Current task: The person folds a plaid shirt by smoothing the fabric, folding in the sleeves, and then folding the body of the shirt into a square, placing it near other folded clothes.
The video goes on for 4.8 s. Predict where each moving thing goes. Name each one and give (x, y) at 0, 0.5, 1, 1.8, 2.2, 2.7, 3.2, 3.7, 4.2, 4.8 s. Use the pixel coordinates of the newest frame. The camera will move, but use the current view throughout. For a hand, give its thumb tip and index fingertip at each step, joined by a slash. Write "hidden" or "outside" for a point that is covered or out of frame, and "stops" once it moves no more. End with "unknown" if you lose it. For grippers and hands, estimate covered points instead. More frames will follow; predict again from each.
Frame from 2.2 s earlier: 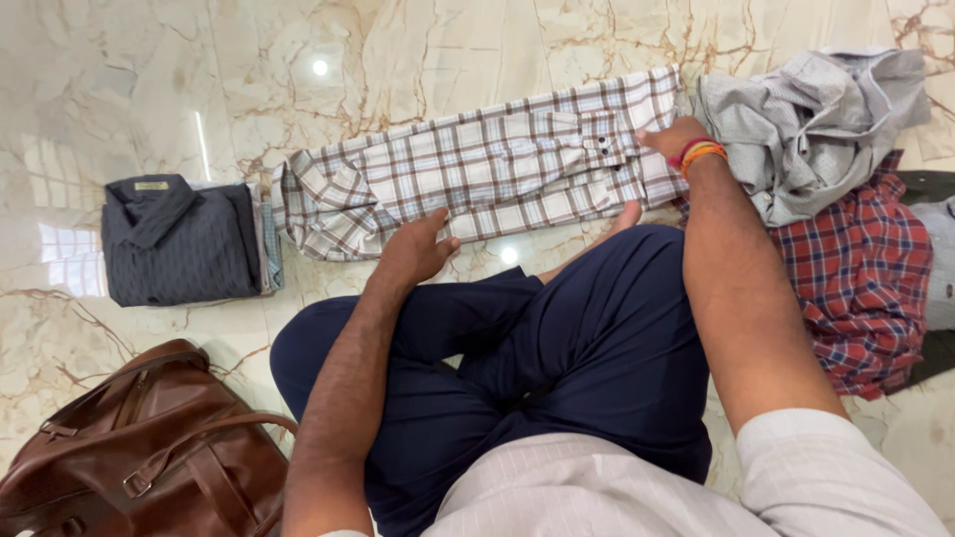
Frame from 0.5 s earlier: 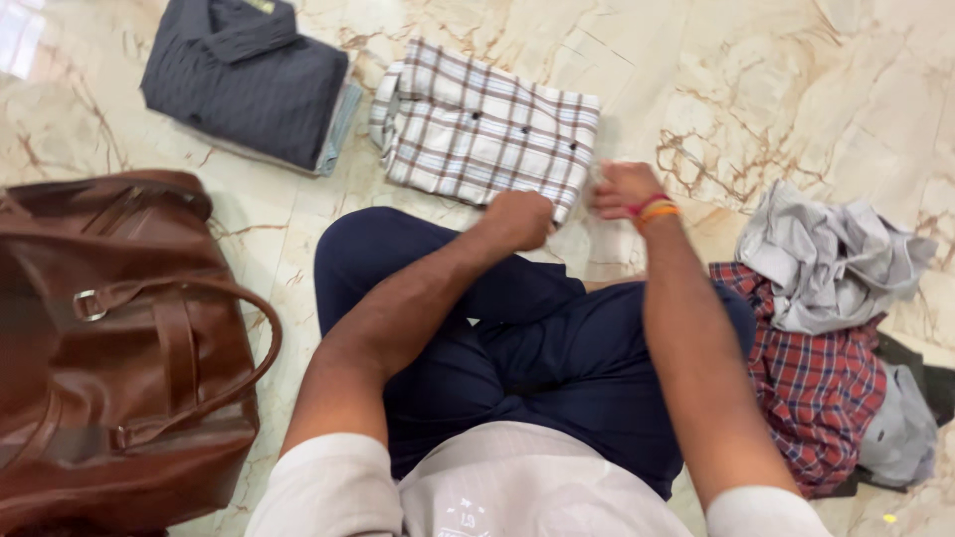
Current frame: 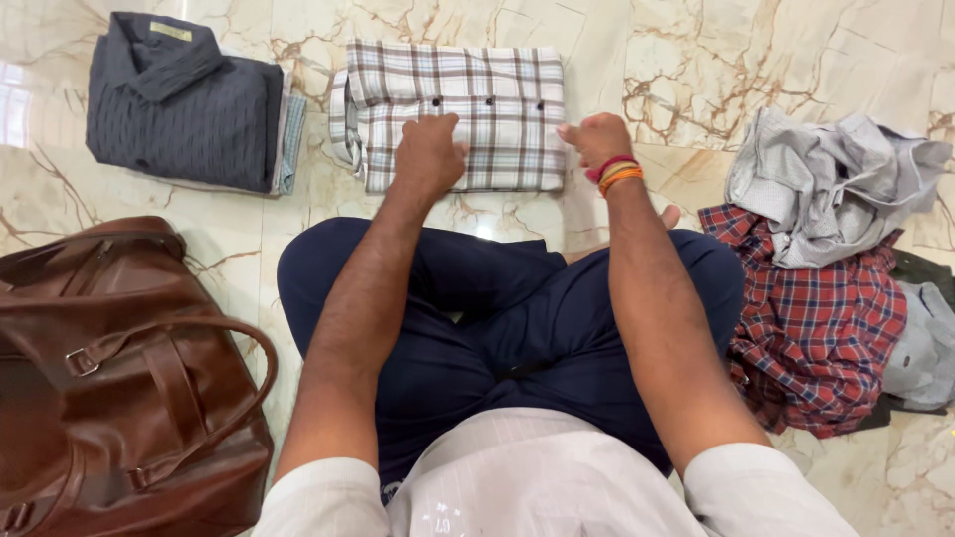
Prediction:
white and brown plaid shirt: (452, 118) (465, 110) (457, 109) (459, 101) (439, 131) (326, 304) (325, 321) (333, 319) (331, 321) (324, 337)
left hand: (464, 139)/(457, 114) (475, 166)/(466, 124) (469, 176)/(460, 129) (384, 98)/(353, 107) (329, 128)/(318, 110) (216, 378)/(205, 351) (200, 395)/(195, 394) (217, 351)/(235, 362) (173, 349)/(197, 360) (206, 344)/(219, 347)
right hand: (562, 124)/(573, 125) (552, 220)/(550, 196) (557, 126)/(574, 132) (542, 119)/(539, 116) (550, 141)/(542, 124) (455, 237)/(446, 232) (463, 257)/(459, 246) (460, 243)/(462, 228) (459, 248)/(461, 236) (475, 244)/(465, 212)

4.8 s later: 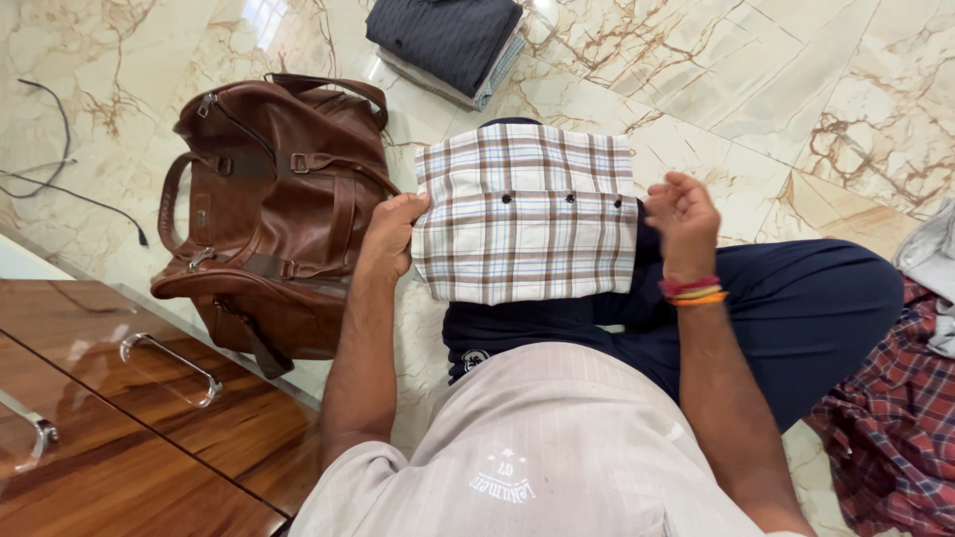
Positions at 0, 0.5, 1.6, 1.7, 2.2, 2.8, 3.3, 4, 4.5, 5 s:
white and brown plaid shirt: (525, 213) (538, 221) (527, 211) (532, 201) (543, 202) (534, 188) (542, 204) (533, 220) (547, 227) (532, 216)
left hand: (425, 193)/(431, 201) (403, 189)/(404, 189) (448, 168)/(420, 151) (457, 183)/(424, 148) (522, 237)/(485, 176) (503, 227)/(464, 170) (551, 230)/(523, 173) (546, 214)/(522, 162) (515, 162)/(492, 124) (413, 183)/(411, 160)
right hand: (677, 195)/(674, 173) (711, 211)/(685, 166) (635, 164)/(637, 159) (641, 163)/(638, 155) (615, 215)/(610, 237) (591, 252)/(596, 271) (547, 220)/(556, 164) (574, 203)/(589, 161) (599, 173)/(604, 152) (649, 193)/(651, 211)

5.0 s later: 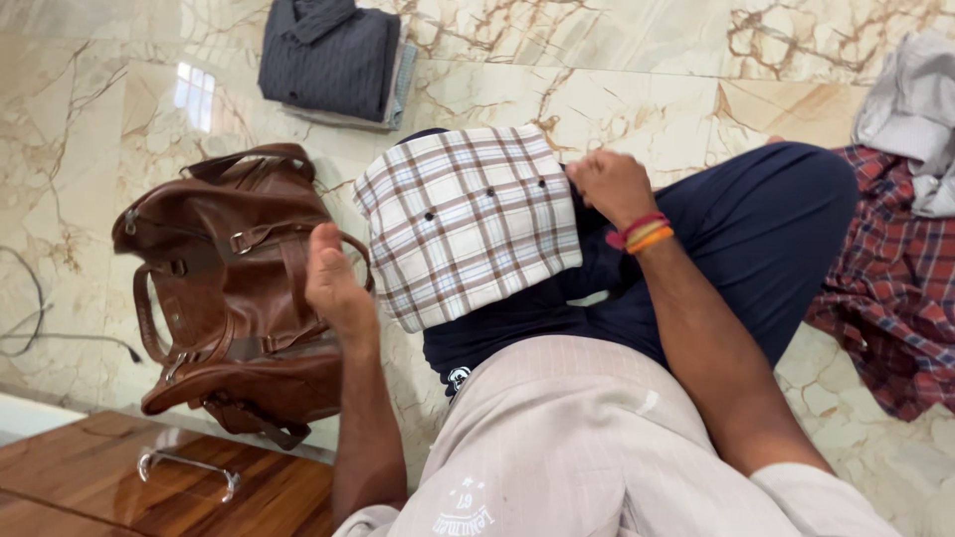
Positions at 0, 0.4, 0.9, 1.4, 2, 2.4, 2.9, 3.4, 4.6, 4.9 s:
white and brown plaid shirt: (470, 225) (496, 217) (494, 222) (440, 244) (419, 246) (425, 248) (443, 245) (457, 252) (452, 271) (455, 276)
left hand: (327, 245)/(325, 222) (429, 225)/(460, 197) (468, 230)/(499, 204) (395, 232)/(441, 211) (375, 234)/(377, 212) (378, 239)/(331, 212) (444, 235)/(404, 189) (454, 247)/(374, 198) (422, 286)/(364, 246) (462, 257)/(419, 207)
right hand: (568, 165)/(580, 180) (578, 192)/(573, 188) (601, 197)/(590, 180) (476, 246)/(475, 216) (421, 269)/(421, 226) (428, 273)/(441, 189) (419, 248)/(408, 185) (484, 196)/(501, 144) (478, 318)/(488, 212) (416, 295)/(410, 215)

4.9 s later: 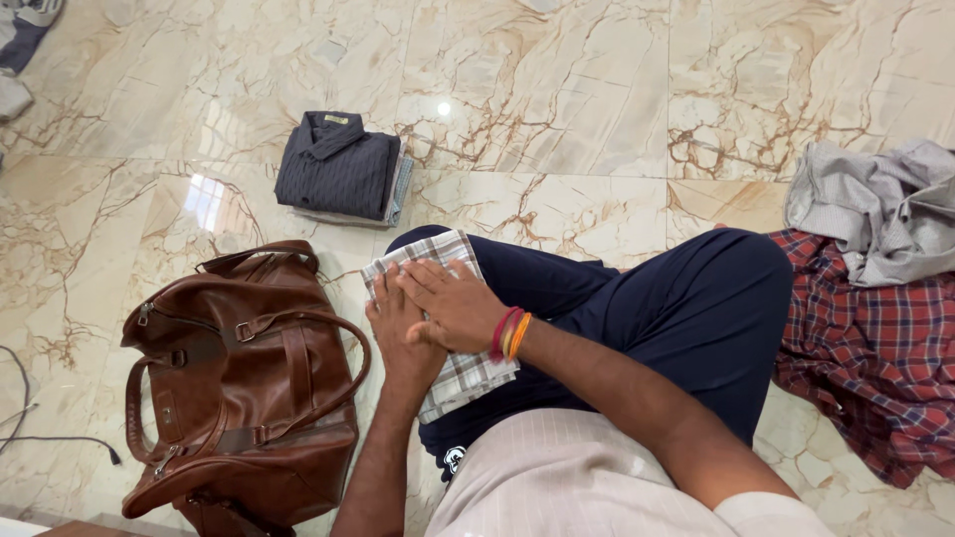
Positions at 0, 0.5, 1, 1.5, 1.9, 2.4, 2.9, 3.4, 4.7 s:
white and brown plaid shirt: (440, 324) (444, 324) (442, 317) (398, 256) (433, 292) (431, 284) (437, 294) (440, 296) (443, 299)
left hand: (446, 307)/(408, 267) (439, 310)/(390, 276) (382, 318)/(388, 301) (361, 305)/(342, 280) (373, 330)/(380, 330) (384, 292)/(385, 284) (399, 232)/(400, 219) (403, 223)/(400, 221) (408, 232)/(408, 239)
right hand: (405, 338)/(400, 273) (451, 296)/(461, 240) (474, 290)/(472, 280) (470, 278)/(459, 242) (500, 298)/(481, 298) (513, 272)/(503, 269) (473, 361)/(460, 319) stops

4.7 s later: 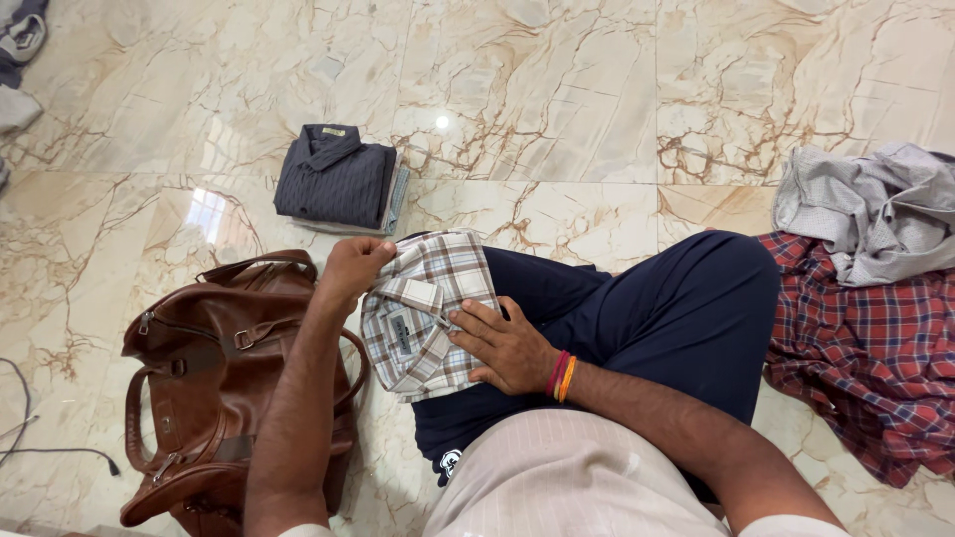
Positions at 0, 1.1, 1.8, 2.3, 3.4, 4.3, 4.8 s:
white and brown plaid shirt: (431, 313) (431, 314) (434, 318) (435, 310) (410, 306) (432, 311) (441, 304)
left hand: (394, 246)/(395, 253) (435, 287)/(418, 251) (387, 269)/(353, 240) (410, 292)/(386, 258) (405, 344)/(391, 337) (416, 349)/(410, 348) (415, 343)/(412, 346)
right hand: (466, 377)/(453, 334) (425, 327)/(415, 264) (460, 267)/(474, 222) (445, 279)/(439, 241) (468, 400)/(459, 351) (471, 429)/(433, 391) (453, 445)/(421, 426)

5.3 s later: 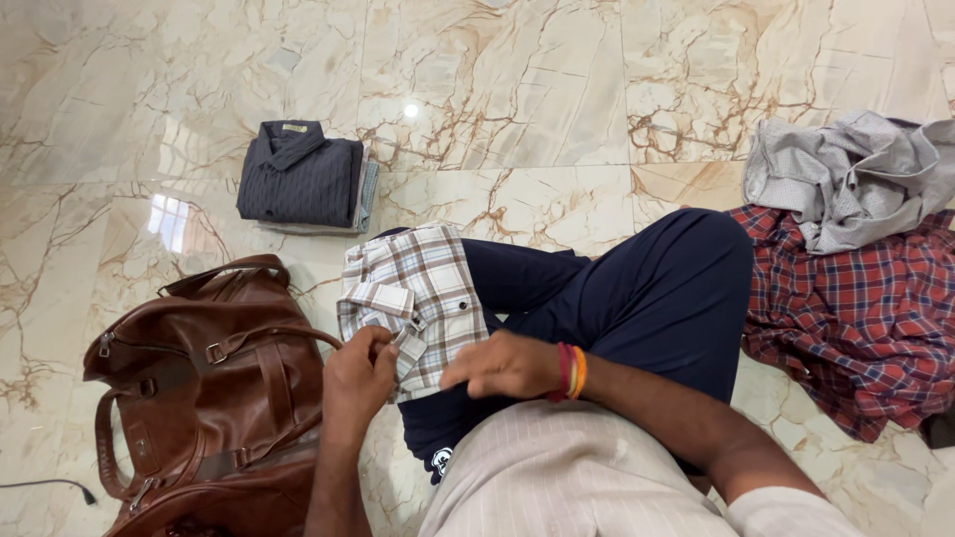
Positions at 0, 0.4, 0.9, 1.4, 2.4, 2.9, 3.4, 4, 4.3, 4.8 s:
white and brown plaid shirt: (413, 309) (398, 297) (407, 300) (405, 303) (400, 310) (402, 308) (405, 308) (409, 303) stops
left hand: (392, 343)/(385, 337) (435, 316)/(399, 272) (438, 307)/(401, 270) (435, 314)/(395, 276) (359, 252)/(345, 248) (359, 252)/(354, 251) (353, 241)/(348, 246) (419, 280)/(396, 247) (422, 285)/(374, 244) (410, 282)/(352, 242)
right hand: (473, 389)/(451, 383) (448, 347)/(425, 296) (424, 309)/(414, 258) (426, 276)/(427, 227) (442, 360)/(412, 316) (444, 360)/(415, 317) (439, 358)/(414, 314) (420, 352)/(396, 277) (405, 301)/(399, 239) (452, 271)/(461, 221)

